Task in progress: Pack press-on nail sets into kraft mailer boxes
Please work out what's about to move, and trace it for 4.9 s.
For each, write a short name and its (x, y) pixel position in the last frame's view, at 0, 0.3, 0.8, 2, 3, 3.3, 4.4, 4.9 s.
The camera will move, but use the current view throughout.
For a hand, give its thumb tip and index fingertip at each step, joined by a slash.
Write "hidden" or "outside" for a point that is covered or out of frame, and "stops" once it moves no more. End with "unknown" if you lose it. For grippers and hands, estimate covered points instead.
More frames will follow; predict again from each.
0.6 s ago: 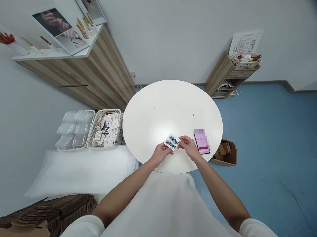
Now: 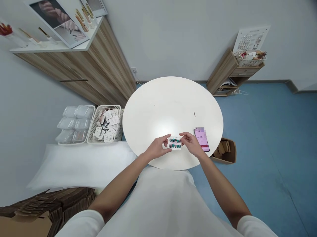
white card of green press-on nails: (175, 143) (178, 141) (176, 143) (133, 127) (133, 126) stops
left hand: (172, 150)/(173, 135) (176, 149)/(176, 134) (173, 152)/(172, 136) (130, 132)/(130, 124) (129, 132)/(128, 123) (129, 134)/(128, 125) (160, 149)/(159, 145) (169, 156)/(167, 152)
right hand: (182, 139)/(179, 135) (186, 153)/(187, 134) (184, 150)/(182, 137) (138, 131)/(134, 124) (136, 129)/(137, 122) (135, 131)/(136, 124) (181, 148)/(181, 143) (196, 148)/(198, 142)

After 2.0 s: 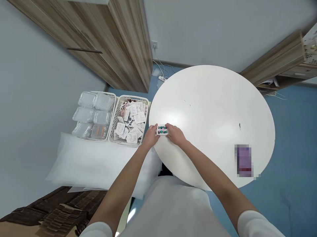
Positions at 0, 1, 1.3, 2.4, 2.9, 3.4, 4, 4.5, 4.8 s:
clear hinged plastic case: hidden hidden hidden hidden hidden hidden (90, 123) (82, 118) (82, 123)
left hand: (159, 136)/(159, 125) (158, 134)/(156, 123) (157, 137)/(155, 125) (197, 166)/(195, 159) (207, 177)/(203, 169) (160, 162)/(156, 155) (64, 130)/(73, 125) (65, 125)/(79, 118) (72, 128)/(75, 124)
right hand: (168, 136)/(164, 126) (167, 134)/(167, 124) (165, 136)/(166, 127) (226, 171)/(223, 163) (240, 172)/(241, 163) (176, 160)/(172, 150) (96, 128)/(87, 117) (91, 126)/(89, 114) (91, 129)/(92, 122)

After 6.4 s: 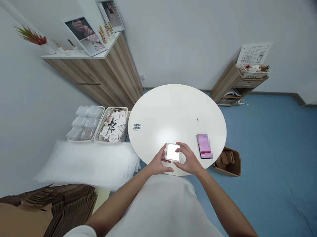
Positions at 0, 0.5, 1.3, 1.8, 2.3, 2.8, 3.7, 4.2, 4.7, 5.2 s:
clear hinged plastic case: (173, 152) (173, 153) (175, 151) (176, 152) (177, 152) (178, 150) (178, 145) (177, 144) (177, 144) (176, 139)
left hand: (173, 173)/(168, 144) (172, 164)/(170, 142) (168, 157)/(168, 141) (168, 156)/(169, 152) (170, 162)/(171, 156) (173, 159)/(173, 153) (173, 152)/(173, 145) (171, 153)/(176, 148) (171, 156)/(169, 146) (170, 155)/(169, 144)
right hand: (177, 164)/(176, 154) (176, 164)/(177, 153) (177, 162)/(179, 152) (181, 155)/(179, 147) (184, 141)/(180, 142) (188, 157)/(186, 151) (184, 149)/(183, 147) (183, 150)/(182, 146) (184, 153)/(183, 147) (183, 153)/(183, 145)

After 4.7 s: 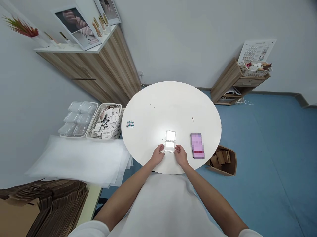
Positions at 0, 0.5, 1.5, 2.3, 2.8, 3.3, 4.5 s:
white card of green press-on nails: (130, 124) (130, 124) (130, 124) (131, 126) (137, 129) (159, 140) (170, 144)
left hand: (164, 155)/(162, 144) (162, 153)/(162, 142) (125, 129)/(126, 125) (126, 129)/(129, 122) (133, 134)/(135, 124) (155, 146)/(157, 134) (165, 150)/(167, 140)
right hand: (176, 152)/(176, 146) (175, 152)/(176, 144) (141, 134)/(140, 128) (136, 130)/(135, 122) (140, 134)/(142, 123) (163, 147)/(164, 134) (172, 150)/(173, 140)

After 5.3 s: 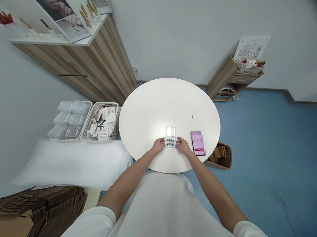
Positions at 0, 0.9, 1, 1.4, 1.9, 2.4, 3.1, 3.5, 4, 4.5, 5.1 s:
white card of green press-on nails: (170, 142) (169, 151) (171, 152) (171, 152) (171, 150) (172, 148) (174, 148) (173, 148) (170, 149) (160, 144) (134, 129)
clear hinged plastic case: (170, 137) (169, 145) (171, 145) (172, 146) (172, 146) (172, 148) (174, 148) (173, 148) (170, 149) (160, 143) (134, 129)
left hand: (165, 145)/(165, 139) (164, 149)/(167, 146) (164, 149)/(167, 147) (165, 149)/(168, 146) (165, 147)/(167, 144) (164, 145)/(167, 143) (168, 151)/(169, 152) (168, 151)/(168, 154) (166, 160)/(168, 144) (156, 152)/(157, 139) (131, 134)/(129, 125)
right hand: (177, 146)/(177, 137) (177, 155)/(177, 145) (178, 153)/(178, 144) (179, 139)/(176, 137) (181, 142)/(177, 139) (180, 148)/(177, 144) (181, 151)/(180, 148) (179, 151)/(179, 147) (177, 152)/(179, 148) (165, 156)/(166, 141) (137, 135)/(136, 127)

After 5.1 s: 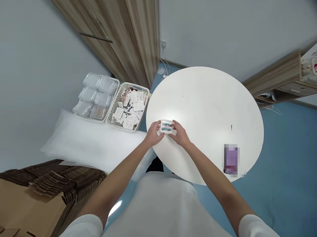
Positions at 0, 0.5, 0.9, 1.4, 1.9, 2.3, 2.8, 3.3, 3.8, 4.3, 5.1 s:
white card of green press-on nails: (167, 127) (157, 115) stops
clear hinged plastic case: (167, 127) (157, 114) stops
white foam wrap sheet: (97, 144) (97, 144) (97, 144) (97, 144) (97, 144) (97, 144) (97, 144) (89, 147) (88, 150) (82, 153) (140, 138)
left hand: (163, 133)/(161, 121) (155, 122)/(154, 112) (155, 122)/(153, 111) (157, 126)/(152, 113) (151, 157)/(147, 148) (131, 173)/(125, 166) (125, 163)/(118, 153) (120, 159)/(117, 153) (107, 166)/(112, 161) (89, 170)/(92, 164) (147, 155)/(145, 148)
right hand: (169, 135)/(169, 126) (160, 122)/(159, 114) (159, 122)/(160, 114) (163, 131)/(167, 119) (174, 151)/(172, 143) (145, 164)/(143, 156) (128, 152)/(135, 139) (109, 155)/(114, 155) (105, 155)/(113, 146) (92, 153)/(102, 136) (191, 153)/(185, 148)

